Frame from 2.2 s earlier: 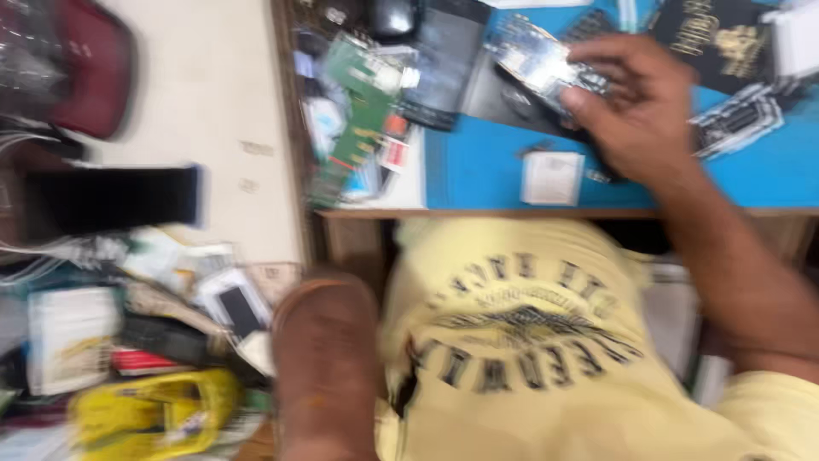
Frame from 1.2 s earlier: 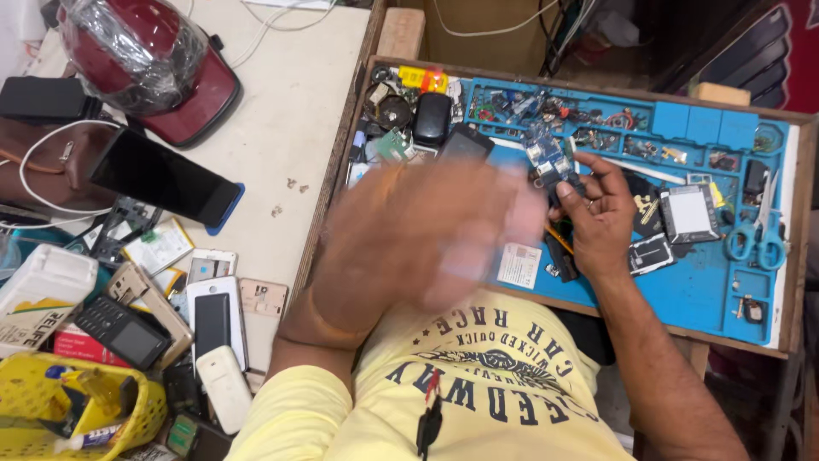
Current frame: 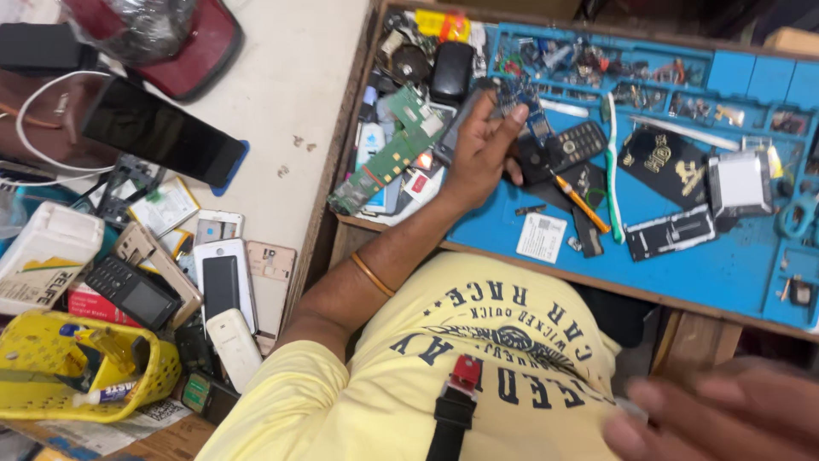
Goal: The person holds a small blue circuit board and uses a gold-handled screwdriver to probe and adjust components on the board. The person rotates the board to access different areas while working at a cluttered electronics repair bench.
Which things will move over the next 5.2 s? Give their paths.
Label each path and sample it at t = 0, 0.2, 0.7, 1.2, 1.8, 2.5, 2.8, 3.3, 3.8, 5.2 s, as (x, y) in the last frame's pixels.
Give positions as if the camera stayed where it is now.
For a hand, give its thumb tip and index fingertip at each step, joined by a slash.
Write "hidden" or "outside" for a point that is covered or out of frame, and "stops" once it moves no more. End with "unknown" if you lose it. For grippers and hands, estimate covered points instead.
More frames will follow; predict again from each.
small blue circuit board: (527, 113) (528, 126) (531, 126) (562, 162) (565, 171) (568, 166) (566, 161) (565, 164) (576, 185) (575, 162)
gold-handled screwdriver: (577, 200) (577, 200) (614, 167) (662, 195) (628, 197) (613, 200) (611, 199) (649, 182) (640, 199) (649, 191)
left hand: (519, 112)/(518, 95) (522, 126)/(510, 99) (516, 124)/(512, 97) (559, 162)/(556, 114) (562, 165)/(569, 118) (555, 156)/(567, 111) (559, 156)/(573, 111) (557, 157)/(575, 118) (565, 197)/(589, 170) (545, 149)/(571, 136)
right hand: (671, 380)/(635, 382) (639, 209)/(647, 200) (603, 180)/(615, 165) (646, 191)/(639, 172) (613, 187)/(609, 170) (593, 192)/(590, 174) (592, 190)/(588, 174) (620, 173)/(634, 147) (599, 180)/(621, 166) (615, 167)/(615, 164)

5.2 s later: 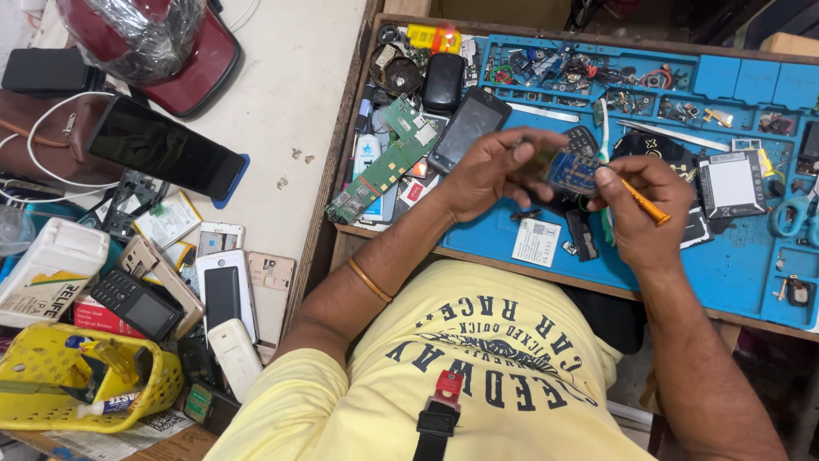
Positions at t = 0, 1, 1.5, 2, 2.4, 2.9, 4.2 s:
small blue circuit board: (563, 169) (529, 130) (548, 142) (553, 153) (549, 164) (538, 137) (534, 145)
gold-handled screwdriver: (635, 195) (558, 211) (589, 194) (599, 190) (624, 187) (597, 204) (600, 205)
left hand: (533, 156)/(559, 144) (512, 123)/(543, 115) (519, 135)/(559, 129) (526, 147)/(561, 136) (531, 152)/(565, 157) (517, 124)/(552, 121) (512, 133)/(546, 131)
right hand: (602, 173)/(603, 170) (534, 203)/(547, 194) (577, 189)/(588, 173) (587, 183)/(593, 172) (615, 179)/(608, 179) (585, 200)/(580, 190) (577, 195)/(583, 188)

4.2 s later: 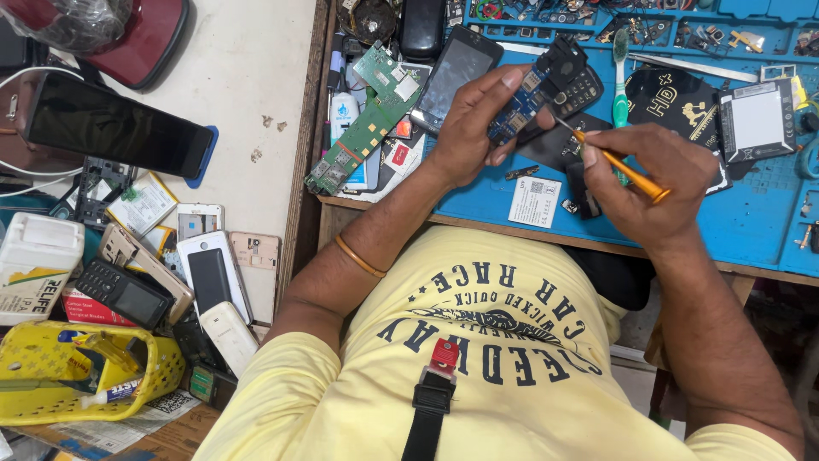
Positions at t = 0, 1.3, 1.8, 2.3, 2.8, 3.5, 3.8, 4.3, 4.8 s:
small blue circuit board: (535, 92) (544, 98) (541, 97) (546, 103) (550, 106) (525, 64) (534, 64) (543, 76) (534, 74)
gold-handled screwdriver: (612, 159) (590, 157) (594, 159) (596, 164) (586, 161) (596, 156) (589, 157) (584, 166) (574, 190)
left hand: (510, 80)/(549, 75) (516, 81)/(554, 75) (516, 84)/(555, 80) (518, 87)/(555, 82) (525, 91)/(562, 95) (496, 66)/(538, 49) (508, 76)/(548, 50) (521, 92)/(558, 66) (509, 86)/(550, 63)
right hand: (586, 149)/(592, 140) (574, 145)/(579, 135) (578, 148)/(581, 141) (576, 152)/(582, 144) (567, 150)/(571, 139) (578, 147)/(586, 136) (571, 153)/(579, 139) (569, 159)/(572, 145) (556, 182)/(557, 173)

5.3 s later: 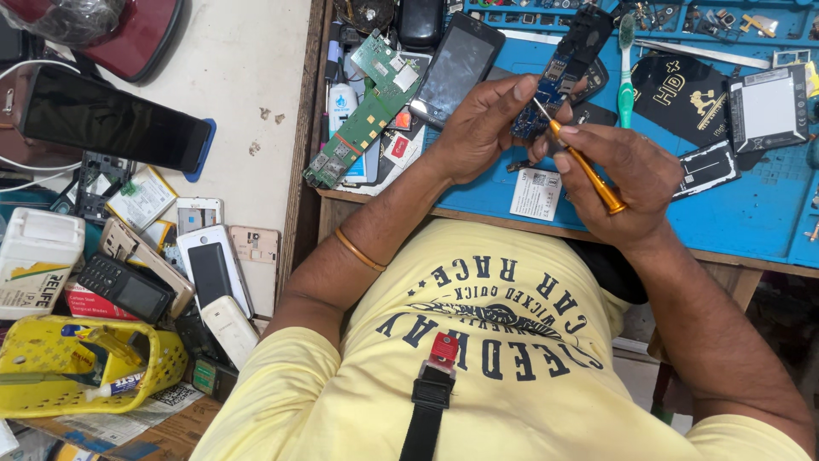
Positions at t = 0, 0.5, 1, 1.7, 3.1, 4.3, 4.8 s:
small blue circuit board: (561, 74) (543, 46) (544, 57) (553, 65) (554, 88) (556, 62) (557, 66)
gold-handled screwdriver: (577, 156) (555, 175) (613, 131) (593, 143) (605, 156) (602, 140) (617, 140)
left hand: (523, 86)/(572, 88) (515, 62)/(560, 53) (510, 57)/(552, 65) (539, 93)/(557, 68) (547, 112)/(552, 101) (534, 99)/(553, 64) (535, 101)/(554, 68)
right hand: (558, 155)/(567, 135) (543, 167)/(542, 154) (596, 127)/(603, 104) (576, 138)/(583, 118) (589, 143)/(588, 134) (587, 133)/(590, 115) (601, 128)/(598, 118)

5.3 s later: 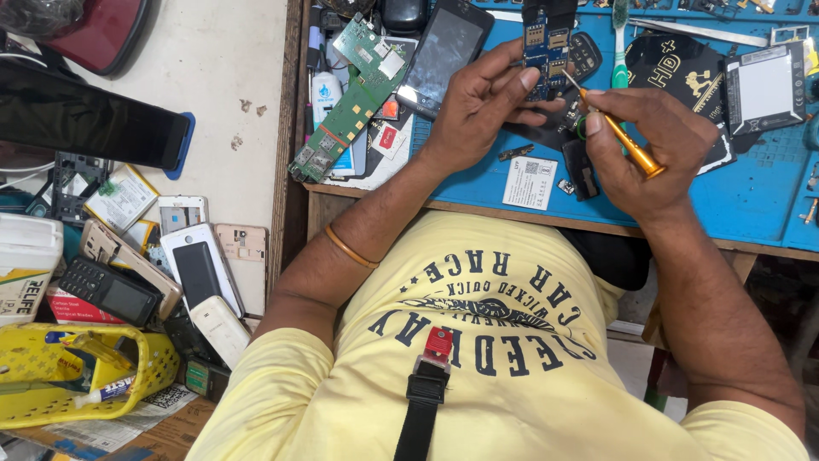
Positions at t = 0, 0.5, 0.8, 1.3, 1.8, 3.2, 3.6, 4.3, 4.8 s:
small blue circuit board: (548, 41) (550, 46) (541, 43) (567, 59) (570, 62) (576, 69) (547, 50) (543, 44) (540, 43)
gold-handled screwdriver: (612, 123) (607, 128) (646, 116) (602, 120) (606, 119) (610, 118) (608, 122) (602, 123) (600, 123)
left hand: (527, 78)/(544, 39) (529, 83)/(547, 42) (525, 79)/(542, 37) (538, 96)/(550, 43) (538, 99)/(550, 47) (542, 108)/(554, 58) (527, 83)/(535, 33) (525, 83)/(529, 25) (523, 83)/(522, 21)
right hand: (591, 112)/(594, 98) (589, 118)/(589, 103) (619, 94)/(618, 89) (586, 113)/(592, 94) (589, 108)/(594, 94) (598, 109)/(600, 96) (594, 114)/(599, 97) (586, 114)/(592, 99) (587, 115)/(590, 102)

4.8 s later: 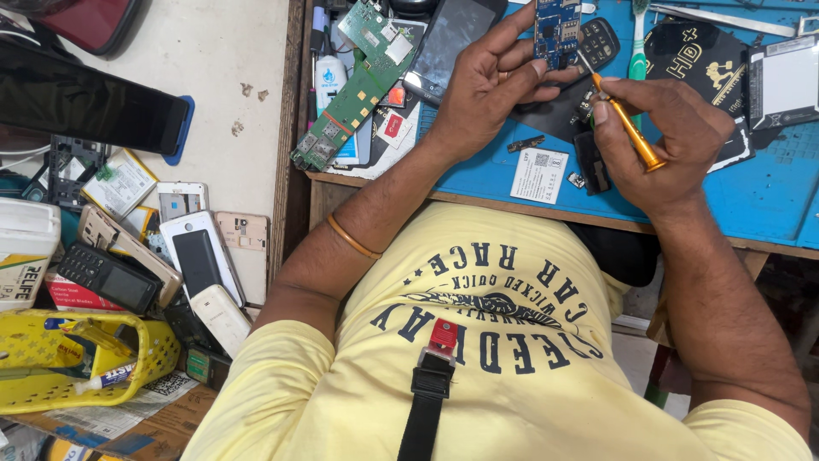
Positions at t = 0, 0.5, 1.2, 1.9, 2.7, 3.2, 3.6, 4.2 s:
gold-handled screwdriver: (618, 111) (619, 108) (604, 111) (596, 118) (597, 110) (593, 117) (603, 106) (581, 119)
left hand: (537, 67)/outside (536, 59)/(547, 11) (531, 59)/(542, 5) (531, 60)/(546, 7) (535, 67)/(547, 11) (528, 57)/(540, 5) stops
right hand: (604, 103)/(609, 89) (606, 99)/(612, 88) (589, 103)/(595, 91) (580, 108)/(582, 97) (585, 105)/(586, 95) (579, 110)/(582, 101) (589, 96)/(594, 86) (569, 109)/(573, 101)

